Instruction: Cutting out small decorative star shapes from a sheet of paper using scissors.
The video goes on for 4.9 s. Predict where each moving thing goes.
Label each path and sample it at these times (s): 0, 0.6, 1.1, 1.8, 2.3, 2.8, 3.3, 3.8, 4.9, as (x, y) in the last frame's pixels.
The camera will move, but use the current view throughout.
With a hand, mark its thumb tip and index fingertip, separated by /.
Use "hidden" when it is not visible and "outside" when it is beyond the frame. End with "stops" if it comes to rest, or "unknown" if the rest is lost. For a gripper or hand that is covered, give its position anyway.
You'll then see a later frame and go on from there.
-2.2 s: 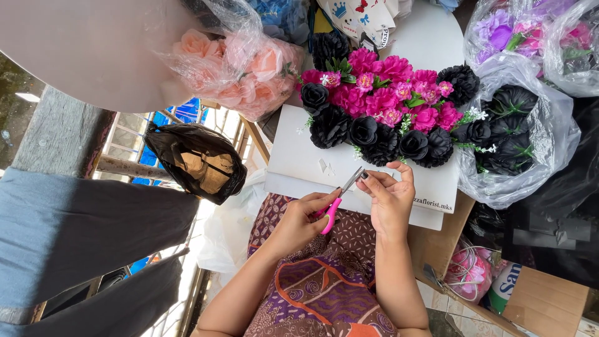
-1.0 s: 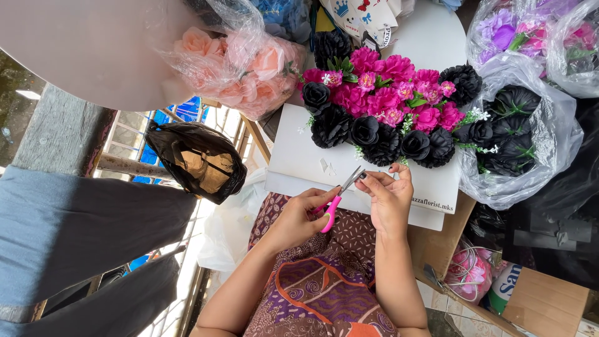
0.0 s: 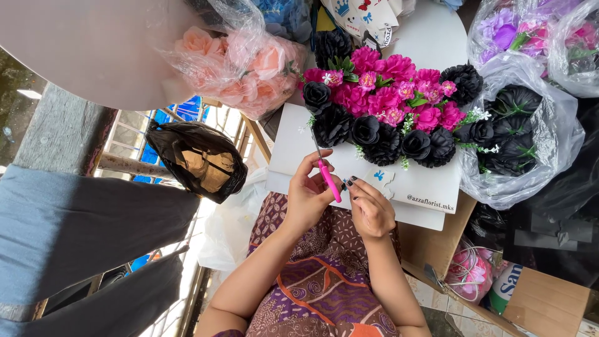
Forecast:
pink-handled scissors: (322, 166) (321, 164) (323, 166) (337, 203) (332, 201) (329, 201) stops
small blue butterfly paper cutout: (345, 183) (344, 182) (351, 178) (363, 178) (359, 182) stops
left hand: (344, 184)/(330, 152) (341, 184)/(330, 154) (333, 184)/(318, 146) (323, 226)/(341, 191) (318, 223)/(336, 192) (318, 221)/(334, 195) (317, 221)/(335, 195) (316, 224)/(333, 192) (312, 219)/(331, 195)
right hand: (350, 182)/(354, 199) (348, 181)/(355, 197) (349, 181)/(354, 165) (366, 178)/(371, 175) (361, 181)/(383, 169) (358, 184)/(382, 167) (358, 184)/(383, 167) (358, 184)/(382, 168) (362, 182)/(388, 168)

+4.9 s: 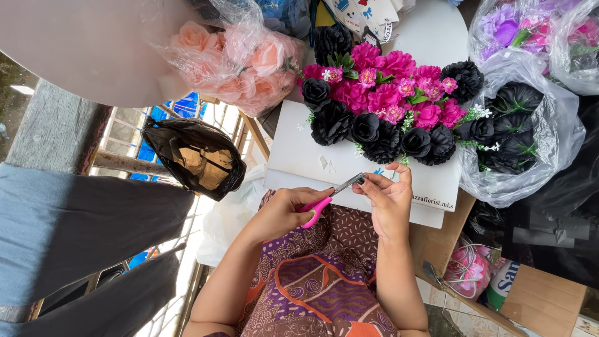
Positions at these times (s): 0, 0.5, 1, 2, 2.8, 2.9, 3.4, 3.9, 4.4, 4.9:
pink-handled scissors: (328, 198) (328, 198) (328, 199) (325, 198) (315, 194) (316, 192) (330, 165) (338, 166) (326, 154) (323, 144)
small blue butterfly paper cutout: (360, 179) (357, 181) (358, 181) (360, 179) (362, 178) (361, 178) (347, 184) (345, 185) (348, 184) (353, 178)
left hand: (313, 217)/(332, 193) (314, 217)/(332, 193) (315, 220)/(332, 191) (310, 216)/(329, 194) (303, 213)/(321, 187) (304, 211)/(322, 183) (335, 182)/(334, 152) (334, 183)/(338, 153) (322, 170)/(324, 139) (317, 159)/(321, 131)
right hand: (363, 179)/(389, 165) (359, 182)/(386, 169) (359, 182)/(386, 170) (363, 179)/(390, 169) (365, 179)/(392, 170) (365, 178)/(391, 170) (350, 185)/(375, 170) (349, 185)/(374, 170) (351, 184)/(376, 170) (355, 179)/(373, 170)

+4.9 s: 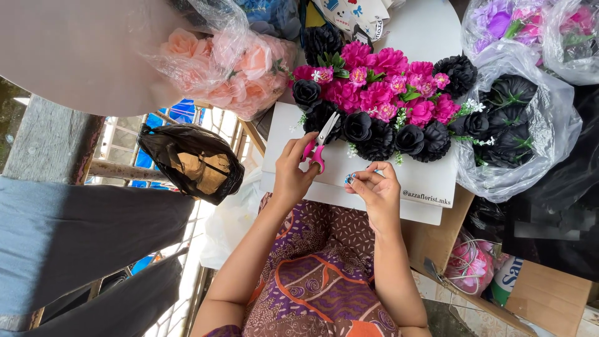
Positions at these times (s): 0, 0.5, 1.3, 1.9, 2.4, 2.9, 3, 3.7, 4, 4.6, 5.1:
pink-handled scissors: (318, 146) (329, 154) (339, 158) (334, 154) (324, 151) (322, 151) (331, 155) (336, 154) (328, 170) (344, 197) (344, 194)
small blue butterfly paper cutout: (350, 179) (352, 177) (348, 179) (345, 177) (341, 174) (345, 176) (343, 177) (343, 184) (363, 173) stops
left hand: (313, 161)/(316, 133) (326, 168)/(327, 140) (332, 179)/(339, 145) (334, 173)/(332, 143) (326, 176)/(323, 142) (324, 173)/(322, 139) (329, 179)/(329, 145) (330, 177)/(334, 143) (333, 189)/(328, 153) (336, 220)/(349, 182) (335, 217)/(348, 181)
right hand: (351, 179)/(369, 170) (355, 180)/(367, 168) (353, 182)/(368, 167) (348, 180)/(353, 174) (353, 174)/(350, 168) (352, 178)/(355, 171) (350, 177)/(353, 171) (344, 188)/(345, 170) (363, 177)/(364, 168) (366, 174)/(375, 169) (363, 173)/(373, 171)

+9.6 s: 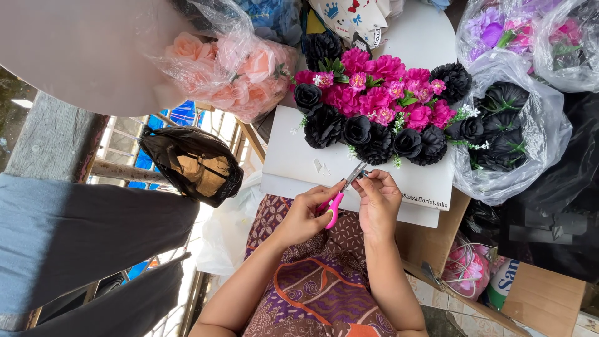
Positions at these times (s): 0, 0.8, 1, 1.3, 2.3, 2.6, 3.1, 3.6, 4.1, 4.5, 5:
pink-handled scissors: (340, 193) (327, 190) (321, 189) (324, 198) (316, 190) (305, 184) (296, 180) stops
small blue butterfly paper cutout: (363, 173) (359, 173) (358, 177) hidden hidden hidden hidden hidden (339, 172) (340, 174) (344, 174)
left hand: (331, 216)/(343, 183) (322, 213)/(331, 175) (317, 209)/(328, 175) (315, 221)/(327, 183) (307, 199)/(320, 183) (302, 196)/(310, 177) (293, 196)/(302, 173) (293, 196)/(302, 170) stops
right hand: (360, 176)/(371, 177) (357, 175)/(367, 169) (358, 177)/(351, 173) (357, 177)/(350, 169) (334, 174)/(330, 175) (334, 168)/(331, 168) (331, 166)/(328, 169) (333, 168)/(329, 168) (329, 171)/(331, 170) (332, 171)/(330, 171) (327, 173)/(332, 168)

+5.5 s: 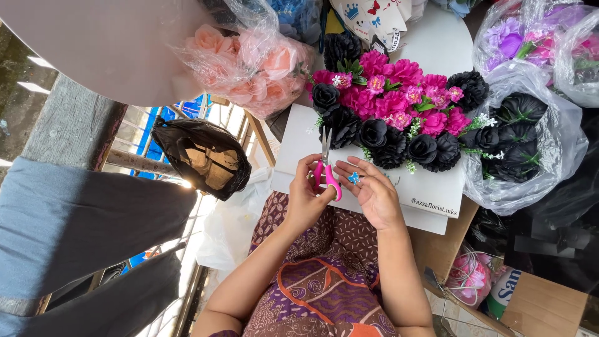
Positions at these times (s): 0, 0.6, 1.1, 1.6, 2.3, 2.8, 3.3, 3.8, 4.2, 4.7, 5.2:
pink-handled scissors: (326, 166) (345, 164) (348, 165) (343, 159) (332, 152) (356, 170) (354, 175) (347, 178) (359, 177) (352, 164) (381, 185)
small blue butterfly paper cutout: (354, 178) (361, 181) (364, 184) (362, 180) (381, 180) (412, 190) (420, 184) (420, 184) (420, 184) hidden hidden
white paper sheet with blue stars: (391, 187) (391, 187) (391, 187) (391, 187) (391, 187) (391, 187) (391, 187) (384, 184) (389, 185) (417, 154) (440, 143)
left hand: (331, 188)/(320, 156) (347, 183)/(338, 153) (350, 188)/(345, 154) (347, 182)/(338, 151) (346, 172)/(331, 146) (364, 191)/(354, 162) (357, 198)/(354, 168) (353, 197)/(344, 170) (348, 195)/(360, 161) (349, 188)/(355, 152) (367, 210)/(389, 169)
right hand: (361, 176)/(349, 155) (359, 185)/(362, 162) (368, 181)/(366, 172) (367, 180)/(371, 178) (383, 186)/(385, 185) (417, 195)/(422, 194) (394, 208)/(390, 191) (377, 203)/(374, 204) (381, 197)/(381, 190) (399, 175)/(409, 166) (413, 166)/(430, 153)

